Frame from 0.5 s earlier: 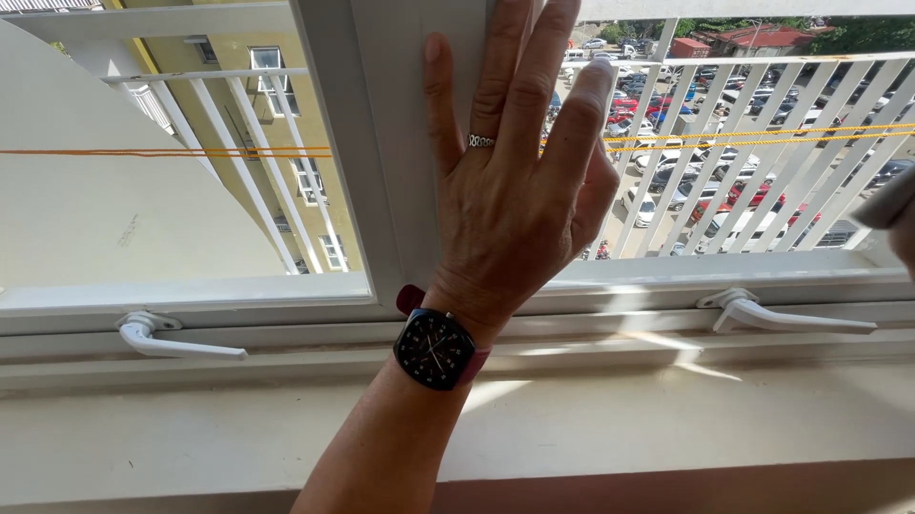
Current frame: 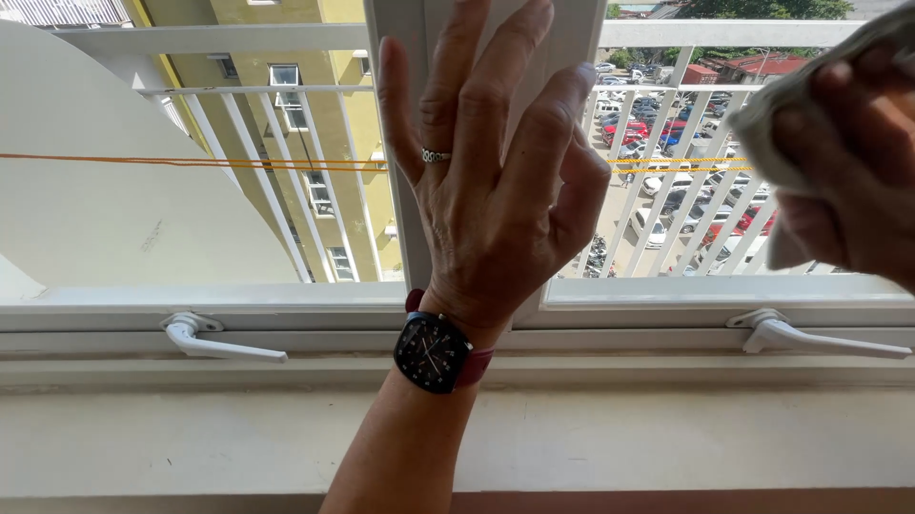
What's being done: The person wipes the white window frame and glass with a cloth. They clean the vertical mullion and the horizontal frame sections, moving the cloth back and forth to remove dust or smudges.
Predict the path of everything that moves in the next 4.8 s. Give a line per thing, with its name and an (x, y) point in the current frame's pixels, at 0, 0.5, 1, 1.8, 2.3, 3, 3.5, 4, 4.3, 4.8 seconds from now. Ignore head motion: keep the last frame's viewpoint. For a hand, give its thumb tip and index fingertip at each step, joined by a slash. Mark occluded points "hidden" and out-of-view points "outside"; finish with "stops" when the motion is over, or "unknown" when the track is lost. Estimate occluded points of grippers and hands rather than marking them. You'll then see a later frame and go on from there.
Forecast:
beige cleaning cloth: (815, 121) (777, 81) outside (510, 253) (632, 176) outside outside (855, 118) (774, 61) (746, 108)
left hand: (560, 108)/(585, 87) (550, 99)/(577, 60) (401, 90)/(423, 28) (269, 69)/outside (545, 106)/(566, 33) (653, 172)/(683, 135) (658, 174)/(691, 140) (656, 168)/(696, 132) (670, 169)/(709, 130) (688, 184)/(712, 131)

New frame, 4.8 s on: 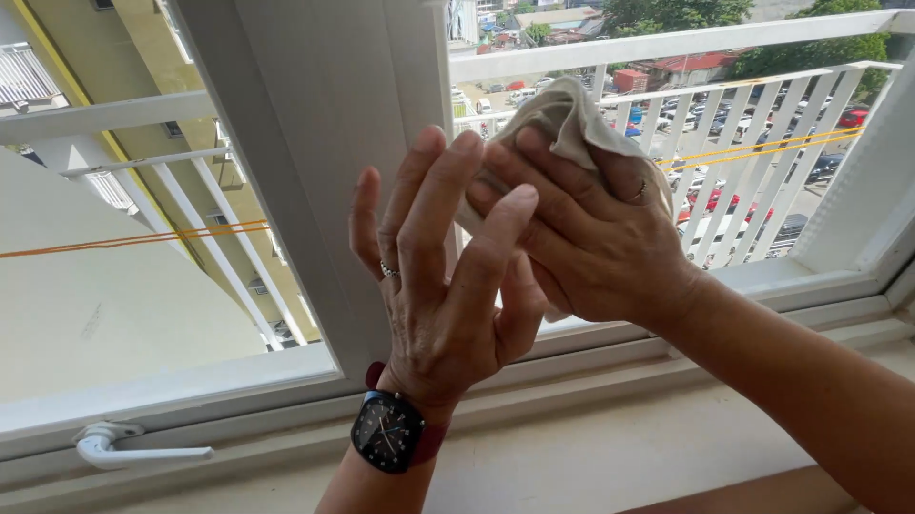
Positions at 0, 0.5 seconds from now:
beige cleaning cloth: (572, 164) (859, 158)
left hand: (514, 249)/(528, 199) (574, 248)/(595, 210)
right hand: (525, 226)/(490, 163) (802, 197)/(858, 104)

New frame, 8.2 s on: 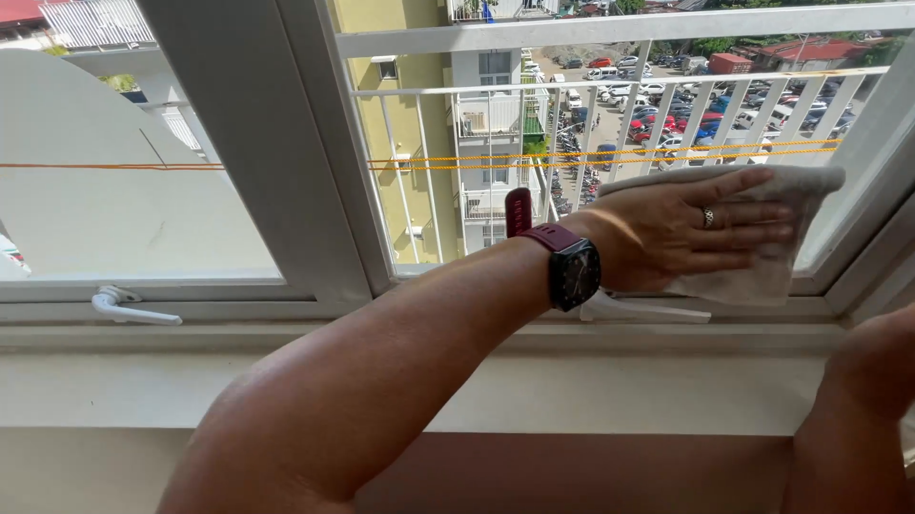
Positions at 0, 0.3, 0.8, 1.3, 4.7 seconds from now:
beige cleaning cloth: (736, 228) (556, 201) (354, 94) (329, 183) (368, 141)
left hand: (699, 267)/(763, 263) (527, 227)/(586, 212) (410, 132)/(372, 58) (389, 212)/(351, 152) (412, 192)/(405, 98)

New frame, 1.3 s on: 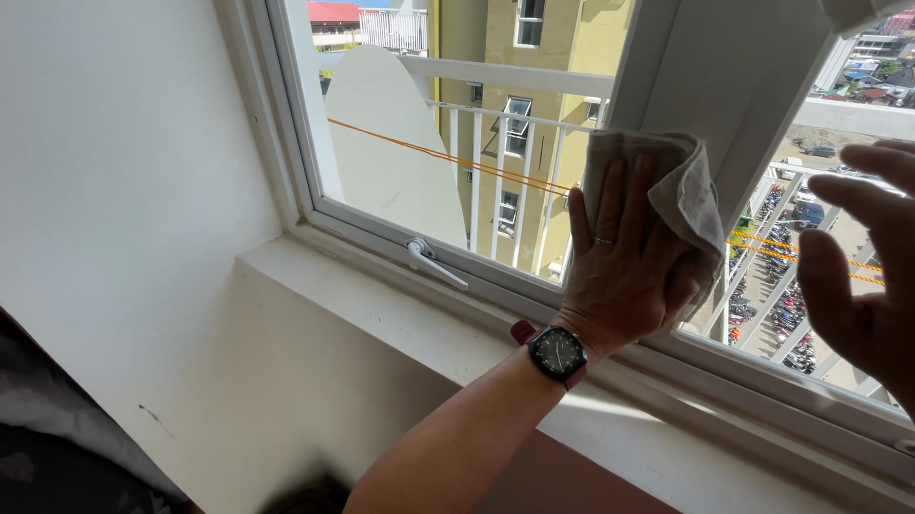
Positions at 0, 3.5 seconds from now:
beige cleaning cloth: (650, 214) (730, 189)
left hand: (701, 259)/(690, 193) (748, 250)/(804, 161)

